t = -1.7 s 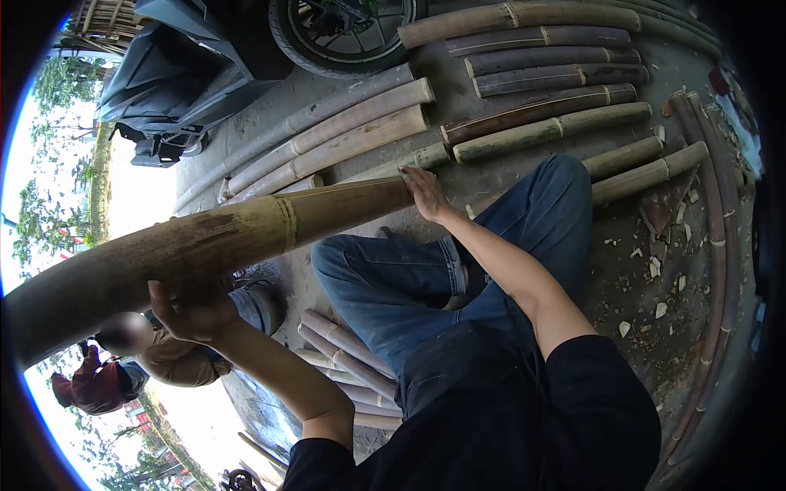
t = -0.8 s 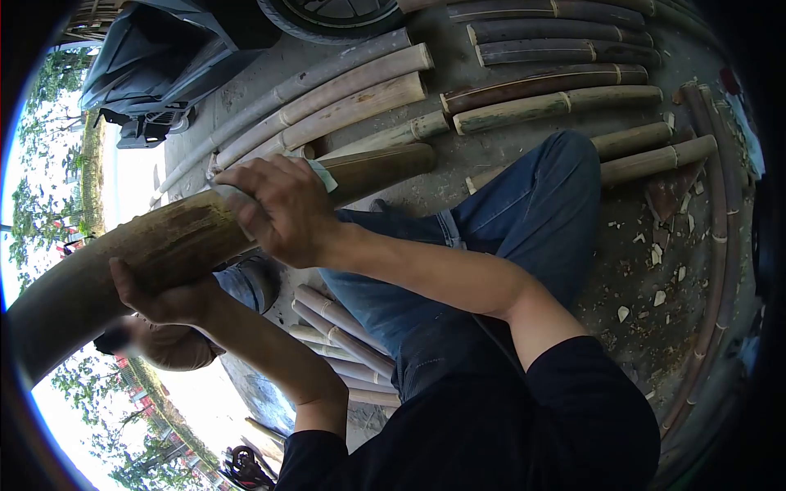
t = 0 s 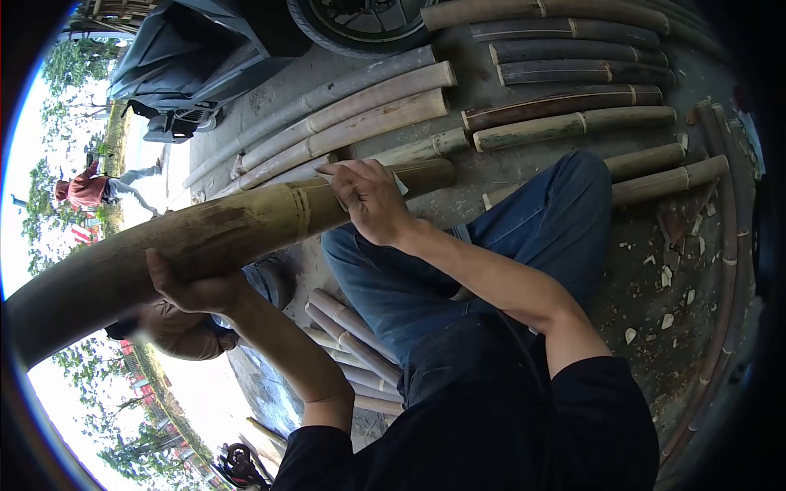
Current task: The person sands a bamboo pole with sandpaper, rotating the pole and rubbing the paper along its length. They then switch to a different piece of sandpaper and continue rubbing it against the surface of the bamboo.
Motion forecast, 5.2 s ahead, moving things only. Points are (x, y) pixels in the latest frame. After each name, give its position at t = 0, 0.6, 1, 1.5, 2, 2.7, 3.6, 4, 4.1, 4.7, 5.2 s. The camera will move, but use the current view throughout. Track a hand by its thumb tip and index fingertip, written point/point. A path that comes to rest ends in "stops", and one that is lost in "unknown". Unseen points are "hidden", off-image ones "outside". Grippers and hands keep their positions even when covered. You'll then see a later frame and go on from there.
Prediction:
thick bamboo pole: (273, 217) (269, 219) (270, 207) (260, 205) (254, 205) (282, 223) (262, 235) (263, 241) (261, 242) stops
green-backed sandpaper sheet: (366, 184) (324, 197) (344, 187) (329, 189) (308, 183) (347, 189) (447, 175) (428, 177) (438, 174) (413, 180) (407, 180)
left hand: (147, 258)/(153, 223) (150, 262)/(155, 221) (146, 231)/(150, 211) (150, 216)/(151, 206) (150, 218)/(151, 204) (160, 281)/(156, 219) (168, 289)/(166, 246) (168, 298)/(167, 252) (168, 300)/(167, 251) (167, 288)/(172, 257) (174, 304)/(168, 259)
right hand: (321, 190)/(308, 171) (311, 184)/(295, 169) (324, 211)/(311, 169) (299, 217)/(293, 167) (287, 210)/(275, 162) (330, 181)/(320, 178) (420, 169)/(420, 157) (422, 183)/(427, 164) (426, 178)/(438, 162) (410, 188)/(416, 163) (400, 176)/(402, 166)

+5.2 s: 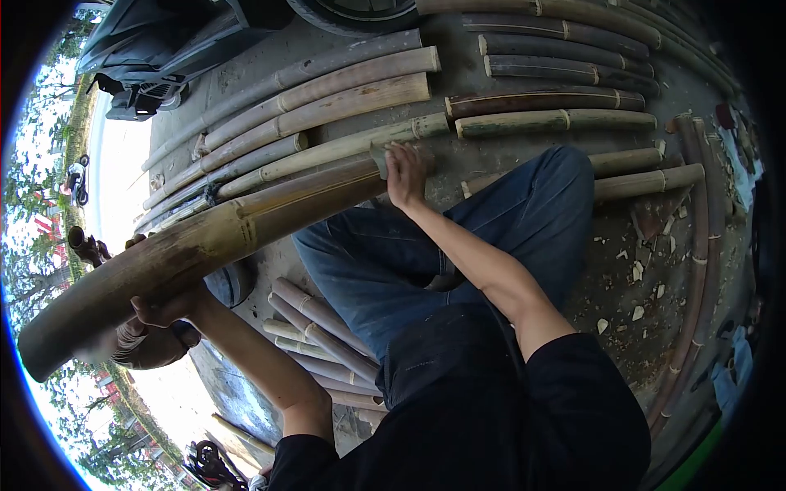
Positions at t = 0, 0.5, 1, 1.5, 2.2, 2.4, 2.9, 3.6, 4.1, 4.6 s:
thick bamboo pole: (228, 232) (240, 219) (243, 202) (245, 215) (234, 204) (230, 221) (229, 235) (187, 168) (224, 187) (220, 189)
green-backed sandpaper sheet: (388, 163) (326, 183) (374, 170) (413, 174) (428, 170) (382, 185) (415, 177) (253, 162) (400, 156) (397, 151)
left hand: (133, 301)/(125, 247) (134, 300)/(107, 227) (113, 240)/(117, 211) (122, 287)/(104, 198) (116, 251)/(119, 204) (123, 271)/(128, 220) (137, 292)/(137, 235) (59, 199)/(48, 182) (74, 226)/(80, 195) (70, 219)/(72, 218)
right hand: (382, 158)/(382, 148) (309, 180)/(305, 166) (363, 171)/(355, 152) (392, 165)/(383, 162) (417, 165)/(416, 154) (390, 180)/(385, 166) (402, 166)/(405, 164) (224, 241)/(228, 113) (380, 155)/(385, 138) (381, 147)/(389, 141)

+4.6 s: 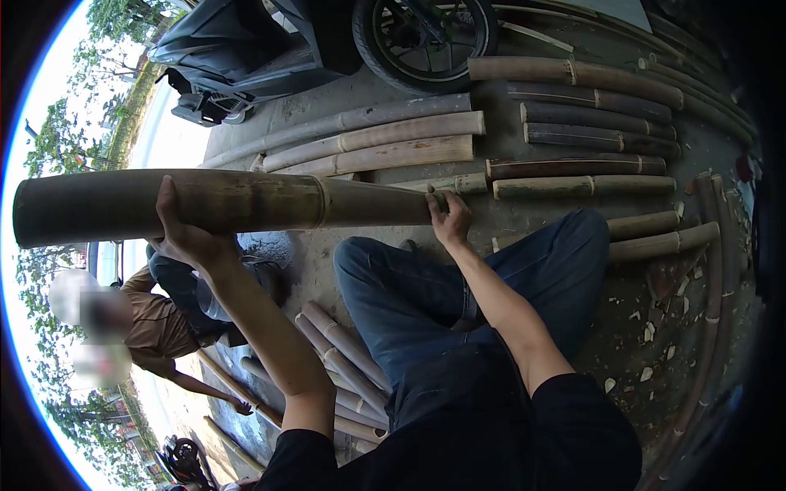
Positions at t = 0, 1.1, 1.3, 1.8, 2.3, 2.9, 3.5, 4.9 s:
thick bamboo pole: (297, 201) (316, 170) (324, 167) (392, 111) (464, 109) (267, 253) (327, 165) (344, 166)
green-backed sandpaper sheet: (440, 201) (385, 229) (419, 228) (439, 132) (589, 167) (393, 301) (433, 145) (403, 188)
left hand: (163, 181)/(155, 184) (197, 105)/(153, 127) (244, 132)/(219, 130) (446, 176)/(389, 139) (363, 233)/(344, 193) (63, 333)/(60, 258) (307, 76)/(263, 68) (260, 103)/(261, 87)
right hand: (427, 196)/(434, 192) (367, 236)/(411, 174) (400, 237)/(432, 184) (379, 172)/(421, 69) (644, 92)/(631, 58) (416, 218)/(370, 232) (445, 122)/(431, 106) (405, 183)/(391, 155)

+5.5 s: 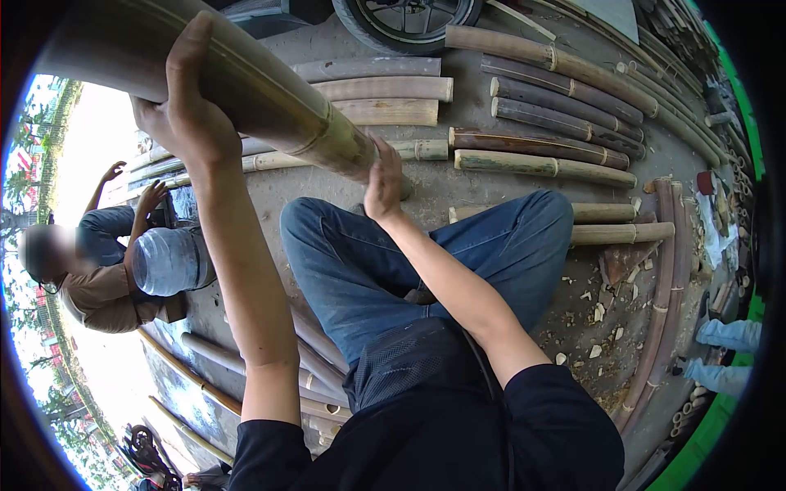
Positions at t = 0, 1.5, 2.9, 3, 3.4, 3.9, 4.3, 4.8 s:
thick bamboo pole: (295, 117) (254, 144) (231, 156) (230, 159) (267, 155) (223, 140) (246, 146) (261, 140)
green-backed sandpaper sheet: (376, 166) (383, 176) (385, 187) (388, 182) (185, 136) (294, 129) (365, 173) (336, 157)
left hand: (196, 31)/(185, 24) (123, 124)/(144, 95) (109, 149)/(132, 113) (108, 152)/(129, 118) (111, 142)/(138, 106) (119, 121)/(137, 99) (122, 119)/(132, 103) (125, 116)/(136, 91)
right hand: (378, 162)/(377, 135) (389, 182)/(389, 164) (385, 191)/(391, 169) (382, 186)/(388, 167) (185, 166)/(187, 99) (227, 176)/(245, 100) (352, 160)/(348, 136) (306, 130)/(290, 113)

